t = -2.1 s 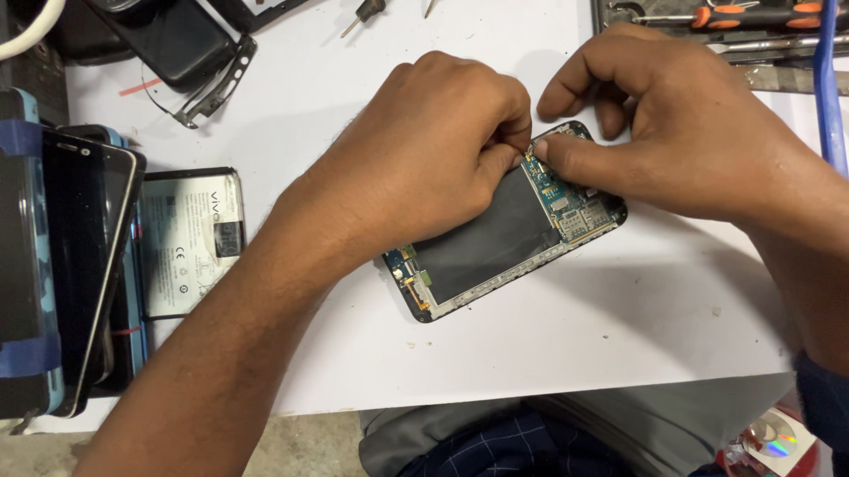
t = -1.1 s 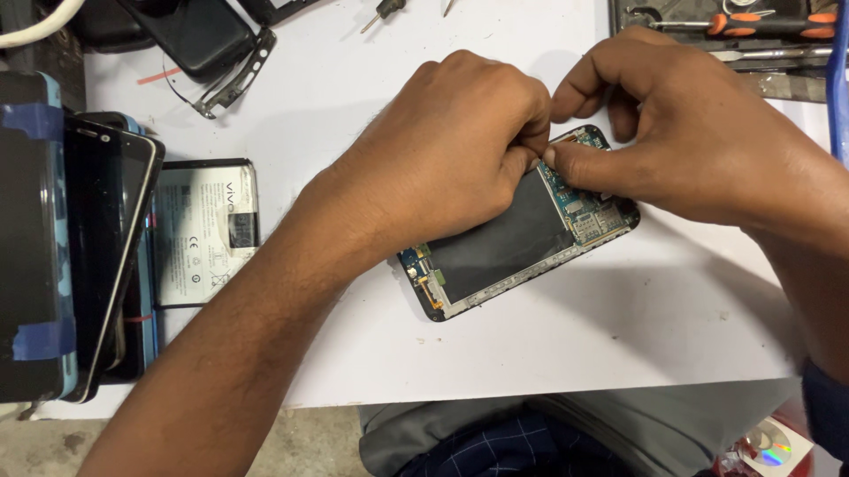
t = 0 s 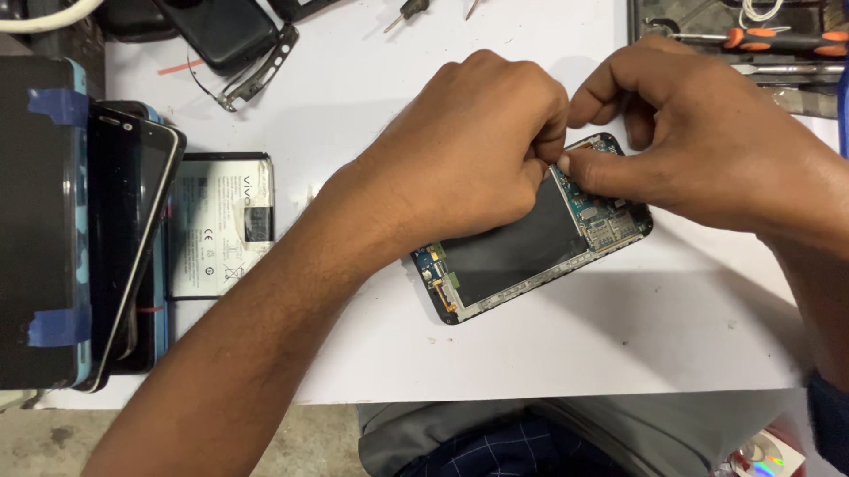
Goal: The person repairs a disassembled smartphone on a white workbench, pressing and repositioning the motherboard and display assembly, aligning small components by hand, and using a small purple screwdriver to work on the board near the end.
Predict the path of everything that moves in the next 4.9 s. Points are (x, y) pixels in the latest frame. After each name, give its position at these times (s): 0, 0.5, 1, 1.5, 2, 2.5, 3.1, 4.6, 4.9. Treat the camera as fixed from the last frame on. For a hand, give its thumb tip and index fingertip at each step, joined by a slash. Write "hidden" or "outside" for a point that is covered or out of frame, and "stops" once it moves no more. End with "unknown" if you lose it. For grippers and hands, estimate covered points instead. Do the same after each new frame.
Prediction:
disassembled smartphone with exposed motherboard: (527, 229) (532, 225) (552, 199) (577, 151) (579, 147) (581, 145) (587, 155) (588, 174) (583, 182)
left hand: (521, 155)/(541, 164) (509, 156)/(522, 146) (499, 176)/(518, 124) (531, 103)/(534, 86) (538, 88)/(560, 89) (520, 141)/(529, 126) (535, 138)/(549, 112) (573, 114)/(567, 113) (573, 114)/(553, 116)
right hand: (582, 168)/(591, 120) (596, 144)/(592, 113) (603, 140)/(585, 105) (638, 119)/(620, 90) (641, 125)/(612, 93) (653, 125)/(610, 81) (617, 84)/(630, 72) (627, 104)/(630, 90) (627, 107)/(630, 90)

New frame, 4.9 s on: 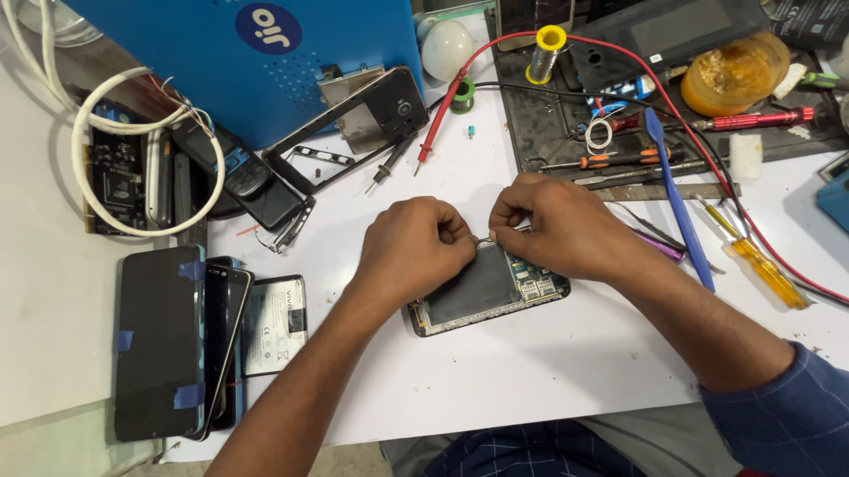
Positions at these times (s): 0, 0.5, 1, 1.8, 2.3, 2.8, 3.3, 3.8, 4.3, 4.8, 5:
left hand: (467, 249)/(461, 248) (468, 246)/(462, 247) (471, 246)/(461, 244) (470, 241)/(460, 243) (469, 248)/(462, 247) (434, 256)/(432, 257) (437, 259)/(431, 259) (462, 252)/(481, 235) (427, 204)/(429, 181) (406, 257)/(404, 256) (401, 264)/(403, 262)
right hand: (501, 238)/(503, 227) (502, 239)/(504, 227) (500, 239)/(503, 227) (494, 239)/(503, 224) (497, 244)/(509, 228) (493, 243)/(506, 230) (494, 241)/(503, 228) (540, 233)/(534, 213) (548, 230)/(544, 210) (556, 221)/(557, 206) (554, 222)/(554, 210)

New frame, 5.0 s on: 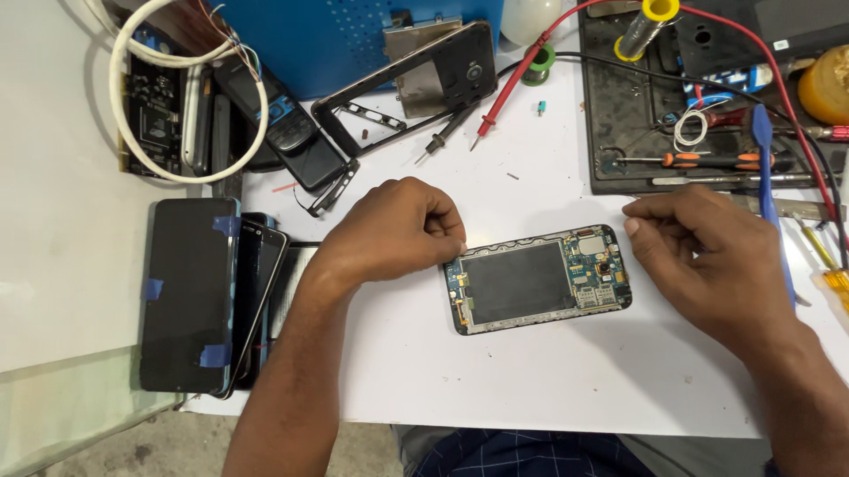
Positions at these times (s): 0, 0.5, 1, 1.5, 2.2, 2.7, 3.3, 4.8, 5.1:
left hand: (448, 248)/(449, 246) (454, 249)/(452, 248) (460, 252)/(458, 249) (479, 253)/(461, 251) (498, 244)/(479, 248) (506, 247)/(482, 249) (503, 250)/(480, 249) (482, 255)/(489, 253) (490, 258)/(482, 250)
right hand: (632, 225)/(634, 211) (634, 226)/(635, 211) (630, 227)/(633, 216) (629, 229)/(632, 218) (631, 232)/(631, 217) (628, 232)/(630, 219) (560, 291)/(529, 258) (529, 235)/(537, 235) (526, 235)/(537, 235)

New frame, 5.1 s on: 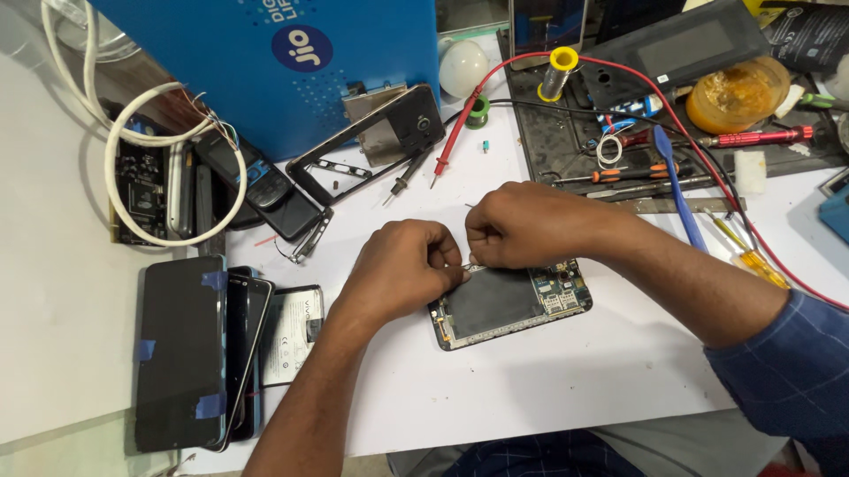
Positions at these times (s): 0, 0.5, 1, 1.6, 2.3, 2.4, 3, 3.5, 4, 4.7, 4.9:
right hand: (486, 256)/(496, 255) (478, 260)/(494, 254) (470, 266)/(493, 254) (482, 260)/(492, 252) (490, 260)/(505, 255) (488, 260)/(503, 254) (490, 258)/(501, 253) (493, 258)/(503, 254) (499, 253)/(505, 253) (501, 253)/(520, 245) (503, 254)/(519, 243)

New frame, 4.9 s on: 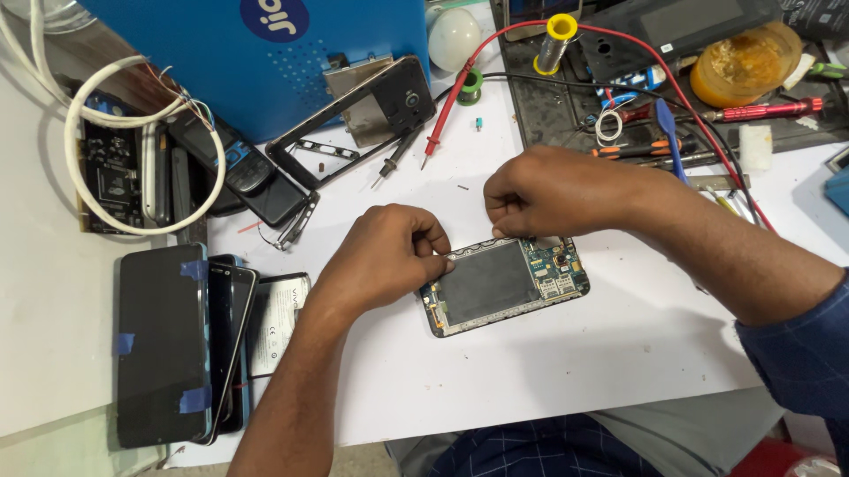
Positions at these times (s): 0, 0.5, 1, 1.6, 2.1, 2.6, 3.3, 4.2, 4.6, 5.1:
left hand: (444, 271)/(437, 261) (443, 271)/(438, 261) (446, 271)/(438, 260) (445, 271)/(438, 261) (445, 271)/(438, 263) (445, 266)/(439, 262) (421, 253)/(418, 250) (436, 265)/(426, 260) stops
right hand: (498, 235)/(515, 224) (504, 231)/(507, 223) (508, 232)/(513, 222) (510, 231)/(506, 220) (515, 232)/(504, 219) (532, 191)/(528, 180) (535, 192)/(535, 182) (520, 210)/(524, 200) (515, 214)/(520, 205) (513, 217)/(520, 209)

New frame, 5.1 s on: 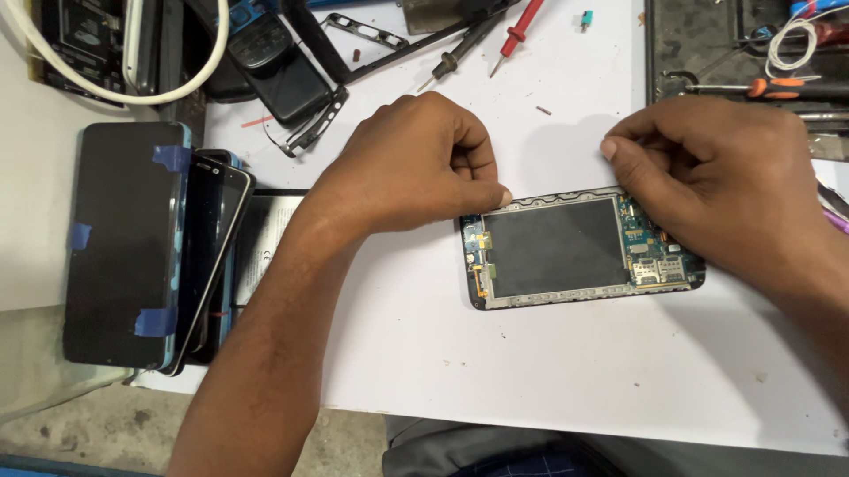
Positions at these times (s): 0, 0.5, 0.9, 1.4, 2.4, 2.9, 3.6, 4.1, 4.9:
left hand: (489, 205)/(472, 195) (496, 205)/(477, 192) (502, 202)/(476, 193) (500, 205)/(476, 194) (513, 187)/(502, 183) (523, 174)/(504, 175) stops

